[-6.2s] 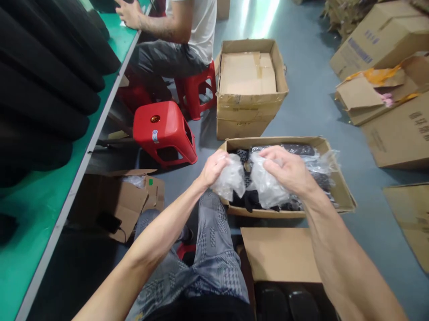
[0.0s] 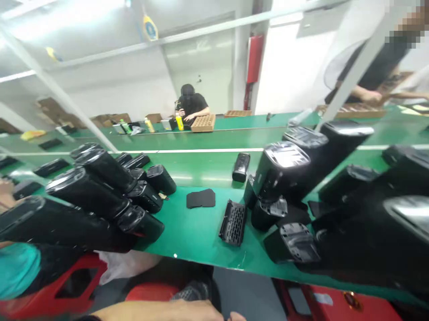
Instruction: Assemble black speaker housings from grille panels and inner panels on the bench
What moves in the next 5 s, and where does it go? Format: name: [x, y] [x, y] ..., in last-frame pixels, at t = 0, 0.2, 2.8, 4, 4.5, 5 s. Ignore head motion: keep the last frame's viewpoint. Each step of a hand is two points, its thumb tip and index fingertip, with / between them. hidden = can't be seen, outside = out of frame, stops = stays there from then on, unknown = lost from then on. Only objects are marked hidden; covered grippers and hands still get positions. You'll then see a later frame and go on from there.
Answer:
black speaker housing: hidden hidden [169, 206] [175, 219] [163, 214] [154, 198]

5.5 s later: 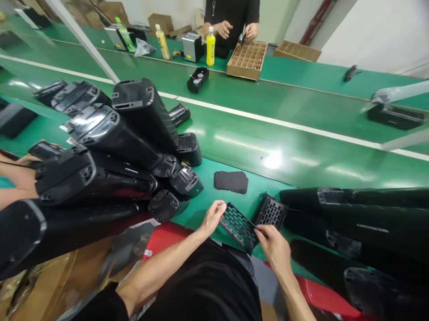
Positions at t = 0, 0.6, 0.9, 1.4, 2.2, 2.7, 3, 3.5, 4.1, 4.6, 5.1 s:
black perforated grille panel: [238, 226] [217, 221] stops
black fabric inner panel: [231, 182] [228, 180] [230, 180] [261, 168] [231, 219] [225, 225] [226, 225] [220, 225] [215, 231] [210, 234] [210, 234]
left hand: [226, 206]/[226, 208] [215, 203]/[218, 201] [217, 179]/[216, 178] [218, 179]/[216, 179] [227, 218]/[224, 212] [216, 215]/[213, 212] [213, 213]/[212, 210] [208, 206]/[228, 218] [198, 211]/[220, 216] [198, 220]/[212, 214] [200, 223]/[208, 214]
right hand: [260, 231]/[258, 233] [223, 183]/[223, 186] [225, 183]/[226, 187] [271, 168]/[271, 173] [256, 208]/[238, 210] [239, 217]/[238, 221] [241, 217]/[239, 223] [222, 239]/[219, 232] [209, 233]/[212, 231] [207, 231]/[207, 234] [208, 233]/[207, 236]

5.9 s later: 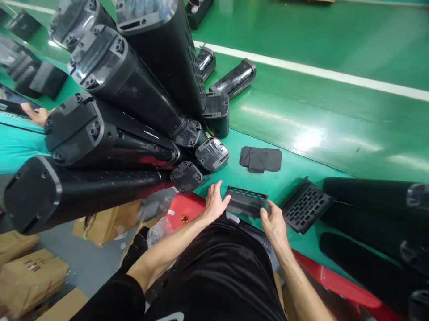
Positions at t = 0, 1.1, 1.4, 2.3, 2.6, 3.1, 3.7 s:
black perforated grille panel: [246, 202] [269, 222] [280, 231] [278, 203] stops
black fabric inner panel: [245, 205] [269, 215] [278, 227] [276, 202] stops
left hand: [231, 197]/[224, 183] [251, 199]/[246, 191] [254, 207]/[255, 204] [256, 184]/[256, 175] [256, 183]/[256, 175] stops
right hand: [261, 206]/[263, 201] [299, 223]/[294, 204] [316, 242]/[314, 219] [312, 210]/[312, 205] [311, 209]/[312, 201] stops

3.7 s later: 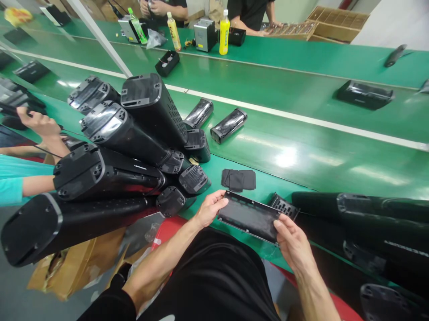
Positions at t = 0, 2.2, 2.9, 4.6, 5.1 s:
black perforated grille panel: [249, 217] [230, 178] [232, 190] [259, 211] hidden
black fabric inner panel: [249, 217] [228, 175] [227, 188] hidden hidden
black speaker shell with logo: [228, 125] [253, 118] [257, 144] [245, 201] [252, 194]
left hand: [230, 201]/[231, 196] [211, 187]/[233, 165] [202, 183]/[235, 169] [233, 194]/[253, 182] [236, 186]/[246, 173]
right hand: [275, 223]/[277, 216] [251, 135]/[263, 121] [257, 139]/[270, 132] [246, 196]/[266, 171] [254, 219]/[295, 203]

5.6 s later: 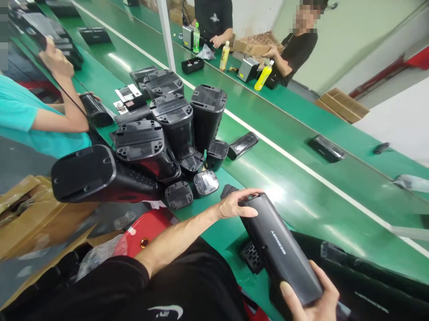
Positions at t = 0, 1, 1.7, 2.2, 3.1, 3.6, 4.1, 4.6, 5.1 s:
black perforated grille panel: hidden [263, 234] [264, 250] [252, 243] [301, 178] stops
black speaker shell with logo: [280, 247] [260, 252] [267, 242] [255, 235] [298, 181] stops
black perforated grille panel: [252, 256] [252, 256] [252, 256] [252, 256] [252, 256] [243, 242] [254, 248] [257, 247] [268, 240]
black perforated grille panel: hidden hidden hidden hidden hidden [261, 244] [246, 237] [225, 226] [221, 234]

